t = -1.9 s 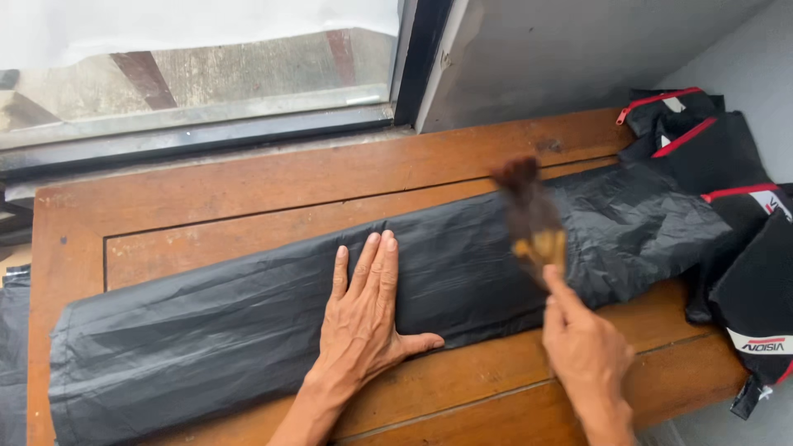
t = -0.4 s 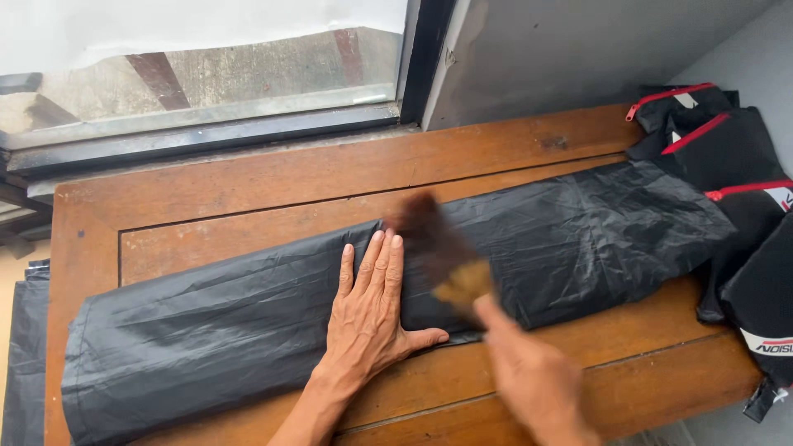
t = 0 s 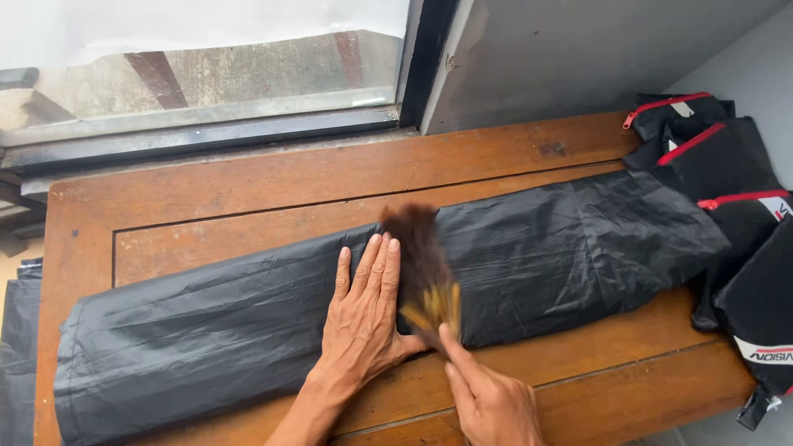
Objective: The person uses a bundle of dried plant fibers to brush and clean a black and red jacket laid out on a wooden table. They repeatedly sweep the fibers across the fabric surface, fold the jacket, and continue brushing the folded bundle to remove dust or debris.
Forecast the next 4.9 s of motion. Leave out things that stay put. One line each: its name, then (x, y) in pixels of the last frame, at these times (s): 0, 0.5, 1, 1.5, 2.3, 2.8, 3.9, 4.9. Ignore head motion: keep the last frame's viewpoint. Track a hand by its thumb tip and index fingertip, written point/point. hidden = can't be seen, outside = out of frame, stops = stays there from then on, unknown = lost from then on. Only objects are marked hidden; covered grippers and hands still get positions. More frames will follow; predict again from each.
bundle of dried plant fibers: (432, 304) (420, 314) (419, 295) (442, 287) (521, 257) (464, 274) (399, 295) (327, 337)
left hand: (440, 336)/(396, 247) (415, 330)/(398, 250) (425, 335)/(393, 248) (441, 342)/(393, 248) (437, 340)/(386, 245) (434, 346)/(387, 246) (405, 344)/(370, 245) (334, 325)/(305, 291)
right hand: (454, 371)/(445, 329) (435, 384)/(429, 341) (434, 367)/(427, 324) (453, 358)/(451, 317) (535, 315)/(537, 279) (488, 335)/(487, 295) (407, 370)/(391, 319) (408, 251)/(413, 221)

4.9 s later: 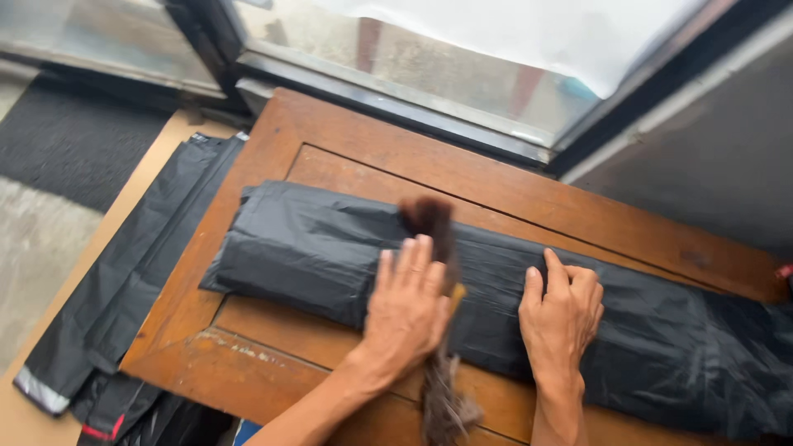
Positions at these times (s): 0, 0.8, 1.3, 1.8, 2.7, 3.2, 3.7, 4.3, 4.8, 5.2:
folded black jacket: (508, 307) (451, 289) (399, 283) (378, 280) (370, 277) (424, 287) (472, 292) (462, 287) (503, 288) (501, 283)
bundle of dried plant fibers: (446, 304) (366, 278) (398, 247) (363, 239) (226, 262) (374, 273) (544, 288) (676, 347) (722, 356) (661, 326)
left hand: (447, 299)/(440, 259) (364, 224)/(327, 182) (267, 196)/(265, 182) (233, 178)/(252, 172) (254, 184)/(258, 168) (351, 218)/(341, 178) (385, 238)/(377, 193) (350, 226)/(352, 183) (512, 365)/(594, 324) (512, 373)/(591, 334)
right hand: (532, 275)/(549, 253) (361, 355)/(411, 279) (394, 320)/(412, 270) (359, 313)/(379, 258) (263, 363)/(268, 303) (361, 356)/(372, 305) (437, 359)/(444, 312) (656, 419)/(684, 382) (663, 411)/(706, 401) (642, 395)/(658, 377)

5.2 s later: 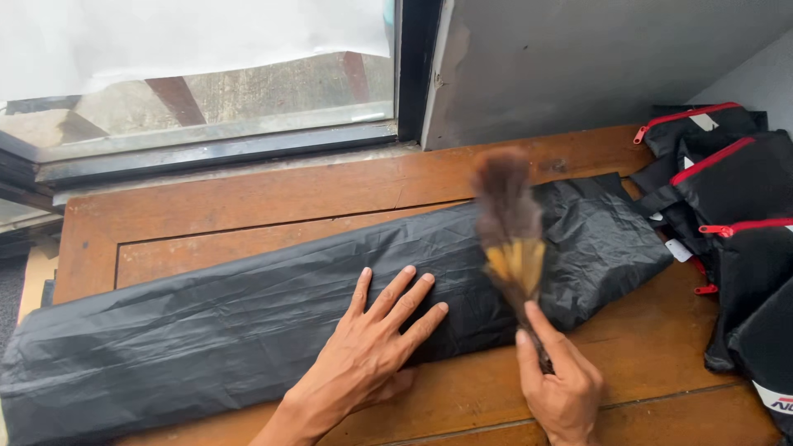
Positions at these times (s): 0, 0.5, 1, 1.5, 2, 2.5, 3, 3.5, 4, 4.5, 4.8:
folded black jacket: (347, 297) (336, 307) (334, 310) (316, 305) (303, 306) (216, 343) (237, 344) (230, 354) (242, 349) (252, 344) (263, 343)
bundle of dried plant fibers: (515, 258) (498, 261) (429, 298) (544, 255) (490, 245) (465, 272) (602, 270) (477, 278) (472, 269) (562, 248) (585, 238)
left hand: (403, 376)/(443, 308) (415, 345)/(441, 314) (394, 380)/(394, 296) (375, 336)/(349, 249) (370, 330)/(326, 243) (318, 356)/(261, 269) (373, 363)/(335, 270) (381, 365)/(340, 273) (390, 363)/(349, 273) (400, 375)/(361, 277) (326, 401)/(361, 345)
right hand: (526, 332)/(531, 309) (514, 342)/(525, 312) (462, 368)/(459, 339) (553, 334)/(567, 300) (511, 317)/(513, 277) (471, 351)/(478, 304) (593, 348)/(614, 312) (523, 342)/(512, 301) (497, 349)/(491, 314) (575, 320)/(578, 283) (588, 313)/(599, 282)

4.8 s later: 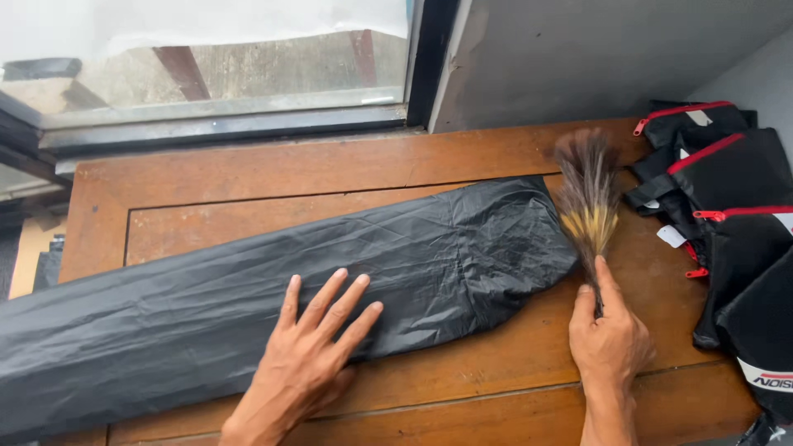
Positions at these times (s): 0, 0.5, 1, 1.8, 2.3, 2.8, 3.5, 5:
folded black jacket: (279, 307) (273, 305) (367, 273) (391, 275) (377, 265) (377, 265) (388, 265) (365, 284)
bundle of dried plant fibers: (590, 221) (592, 226) (596, 240) (388, 313) (282, 266) (206, 300) (216, 316) (486, 251)
left hand: (339, 364)/(378, 307) (285, 336)/(322, 307) (399, 314)/(423, 274) (417, 382)/(394, 283) (344, 382)/(318, 309) (188, 379)/(168, 309) (90, 302)/(89, 293) (376, 291)/(350, 236)
right hand: (589, 291)/(601, 262) (590, 290)/(606, 264) (585, 323)/(609, 295) (448, 359)/(434, 328) (362, 341)/(344, 306) (352, 408)/(356, 398) (281, 379)/(273, 328) (504, 325)/(508, 281)

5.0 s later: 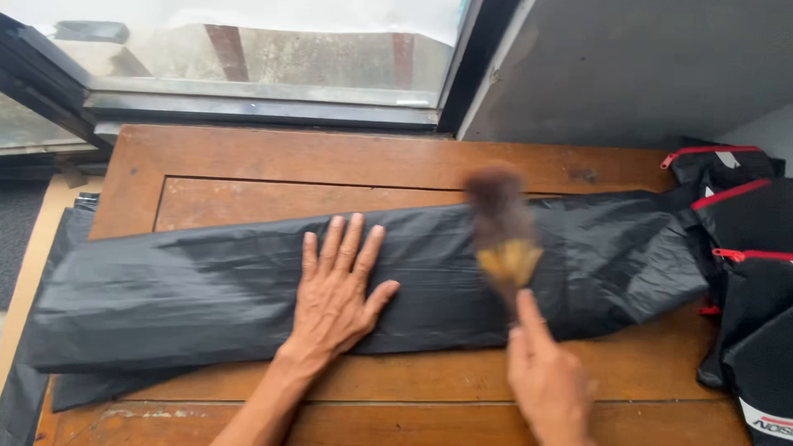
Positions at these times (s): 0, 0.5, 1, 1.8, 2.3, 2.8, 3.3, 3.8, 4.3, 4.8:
folded black jacket: (378, 280) (338, 274) (314, 280) (329, 271) (339, 261) (342, 222) (337, 251) (337, 253) (338, 237) (336, 259)
bundle of dried plant fibers: (508, 260) (440, 264) (651, 274) (649, 281) stops
left hand: (396, 285)/(379, 228) (396, 290)/(414, 252) (428, 347)/(426, 273) (397, 310)/(372, 233) (402, 296)/(377, 226) (370, 187)/(355, 177) (367, 178)/(354, 174) (369, 172)/(357, 169) (371, 178)/(356, 172) (363, 189)/(345, 181)
right hand: (514, 336)/(523, 294) (462, 342)/(468, 296) (624, 340)/(649, 318) (397, 319)/(391, 250) (405, 293)/(399, 246) (396, 233)/(403, 224) (398, 203)/(409, 183) (409, 230)/(417, 207) (406, 213)/(413, 194) (395, 208)/(405, 186)

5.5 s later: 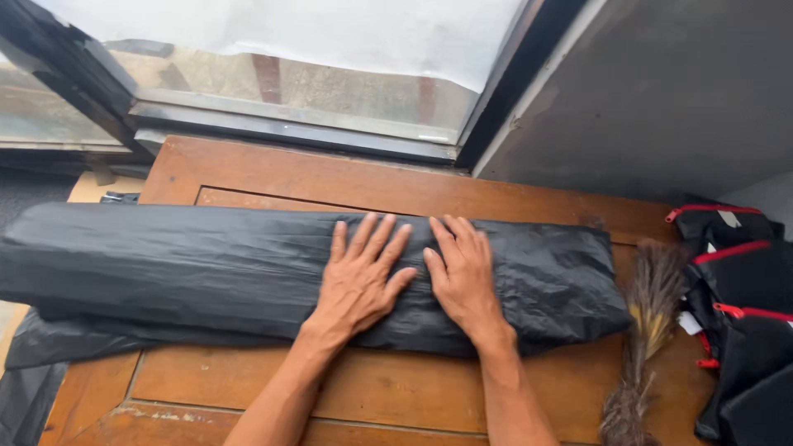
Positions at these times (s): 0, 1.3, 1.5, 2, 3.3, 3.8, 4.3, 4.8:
folded black jacket: (328, 280) (309, 289) (308, 289) (316, 289) (390, 290) (390, 287) (431, 281) (418, 279)
left hand: (416, 271)/(409, 228) (458, 325)/(445, 247) (458, 325)/(447, 248) (454, 328)/(441, 248) (455, 337)/(434, 248) (447, 326)/(431, 247) (421, 306)/(404, 227) (425, 317)/(390, 226)
right hand: (429, 250)/(435, 219) (468, 261)/(486, 222) (525, 249)/(553, 223) (459, 264)/(475, 225) (445, 270)/(469, 228) (415, 290)/(432, 241) (407, 281)/(433, 229) (526, 272)/(558, 251)

